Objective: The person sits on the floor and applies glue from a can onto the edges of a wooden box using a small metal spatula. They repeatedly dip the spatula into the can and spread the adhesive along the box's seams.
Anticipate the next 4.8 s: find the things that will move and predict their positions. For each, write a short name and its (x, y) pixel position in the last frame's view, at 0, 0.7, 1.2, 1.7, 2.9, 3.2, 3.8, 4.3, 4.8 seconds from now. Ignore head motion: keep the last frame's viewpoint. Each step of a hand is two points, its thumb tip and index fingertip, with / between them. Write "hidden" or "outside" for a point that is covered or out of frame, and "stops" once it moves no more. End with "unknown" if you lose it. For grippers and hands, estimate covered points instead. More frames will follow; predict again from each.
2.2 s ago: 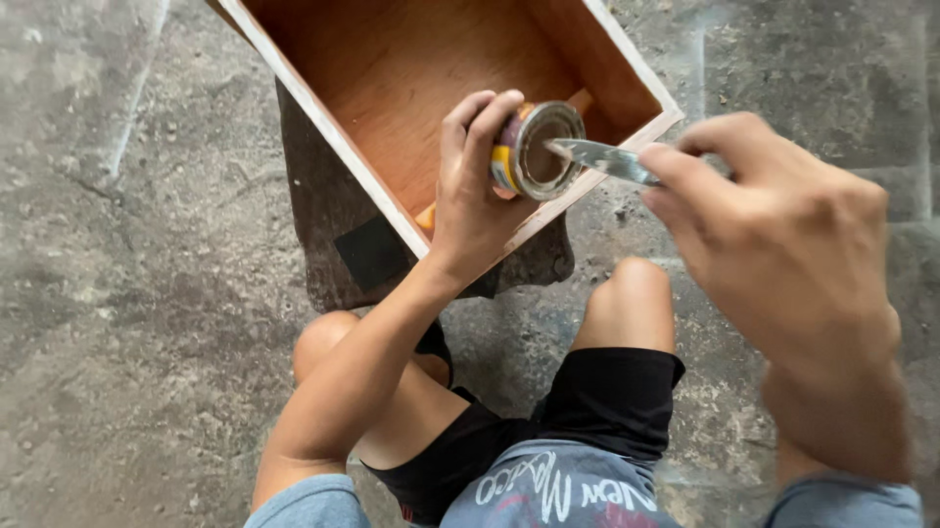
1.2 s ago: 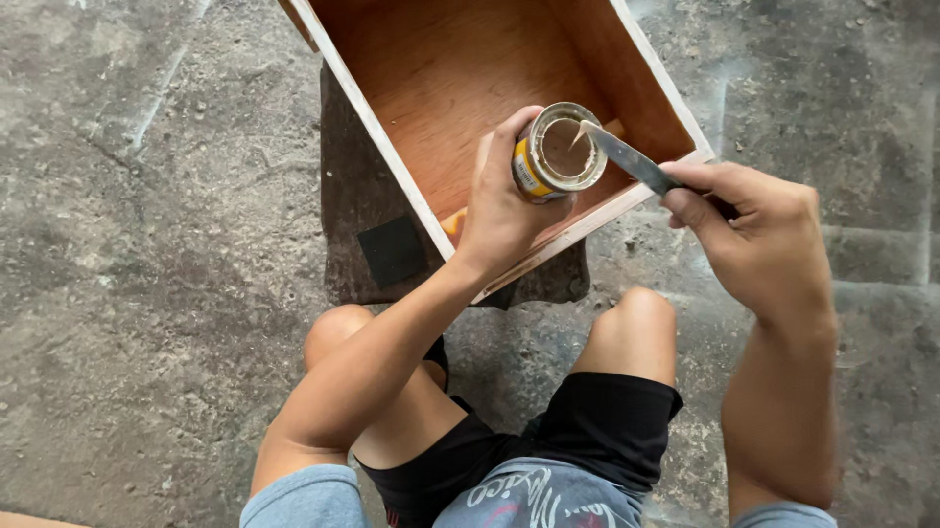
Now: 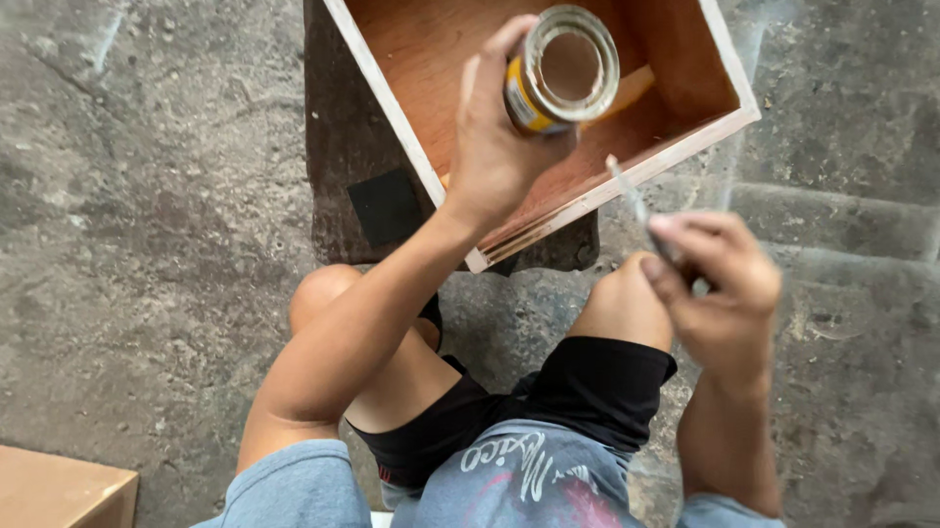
small open can with yellow label: (560, 73) (469, 45) hidden hidden (527, 38) (538, 52) (509, 48) (500, 55) (500, 69)
small metal spatula with dark handle: (645, 220) (624, 247) (641, 242) (619, 243) (649, 226) (645, 212) (636, 203) (637, 206) (632, 190)
left hand: (576, 130)/(533, 22) (521, 53)/(473, 20) unknown
right hand: (642, 255)/(659, 216) (620, 276)/(629, 255) (634, 271)/(646, 246) (630, 262)/(626, 236) (649, 252)/(648, 227) (657, 240)/(652, 216) (650, 231)/(644, 205) (648, 231)/(640, 204) (642, 226)/(630, 199)

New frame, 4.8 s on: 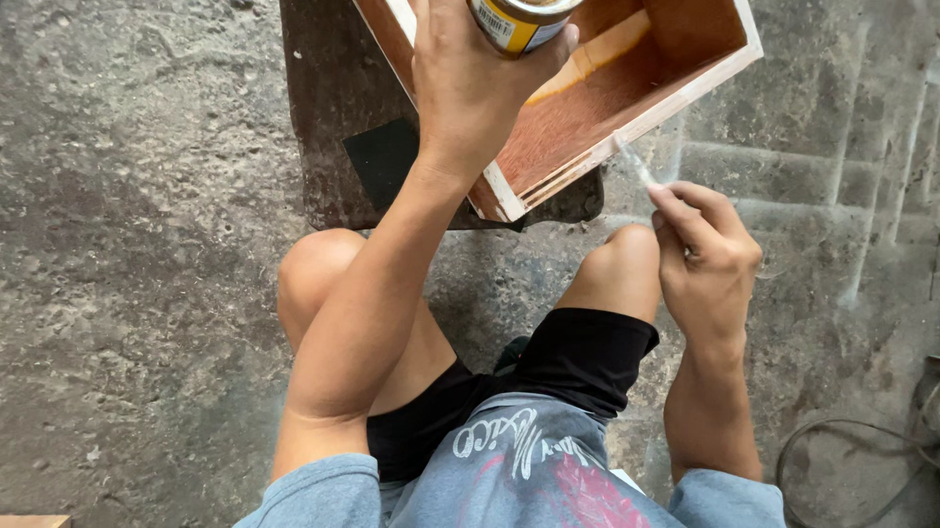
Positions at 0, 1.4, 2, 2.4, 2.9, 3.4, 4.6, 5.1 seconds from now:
small open can with yellow label: (521, 18) (514, 40) (536, 45) (538, 48) (537, 48) (531, 58) (539, 57) (530, 61)
small metal spatula with dark handle: (648, 179) (644, 189) (602, 200) (623, 189) (591, 231) (585, 232) (638, 160) (578, 207)
left hand: (571, 33)/outside (553, 43)/outside (563, 54)/outside (558, 59)/outside (556, 56)/outside (549, 61)/(492, 17) (553, 62)/(504, 23) (547, 64)/(500, 32)
right hand: (652, 218)/(648, 190) (649, 224)/(647, 196) (602, 234)/(607, 208) (617, 232)/(627, 202) (612, 255)/(606, 222) (593, 258)/(592, 233) (645, 200)/(642, 178) (601, 246)/(590, 214)

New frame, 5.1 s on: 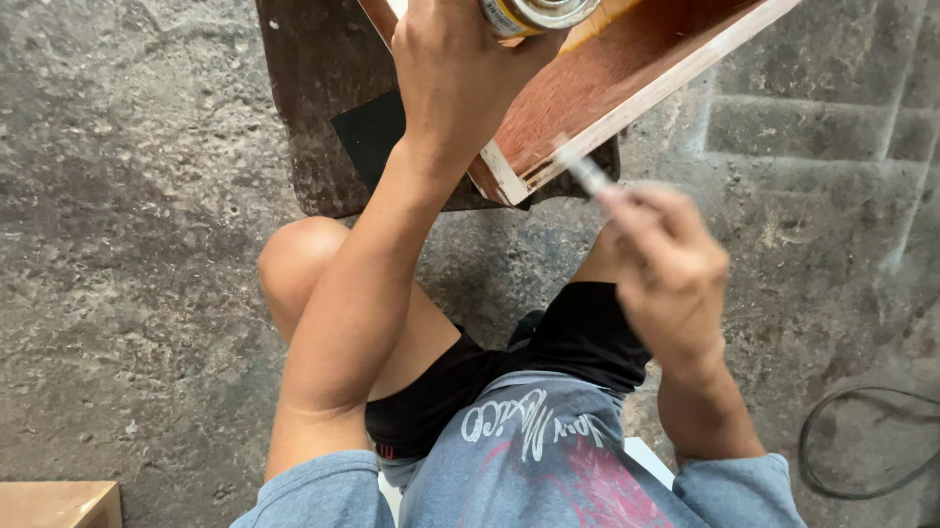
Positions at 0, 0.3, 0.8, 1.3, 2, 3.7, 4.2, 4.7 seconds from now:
small open can with yellow label: (538, 12) (539, 12) (530, 19) (530, 11) outside hidden (522, 26) outside
small metal spatula with dark handle: (593, 179) (568, 206) (583, 180) (572, 197) (650, 143) (558, 187) (557, 203) (586, 235)
right hand: (619, 222)/(605, 187) (601, 245)/(583, 211) (598, 227)/(588, 194) (601, 234)/(593, 203) (655, 193)/(656, 159) (581, 232)/(564, 199) (578, 251)/(566, 219) (592, 258)/(595, 232)

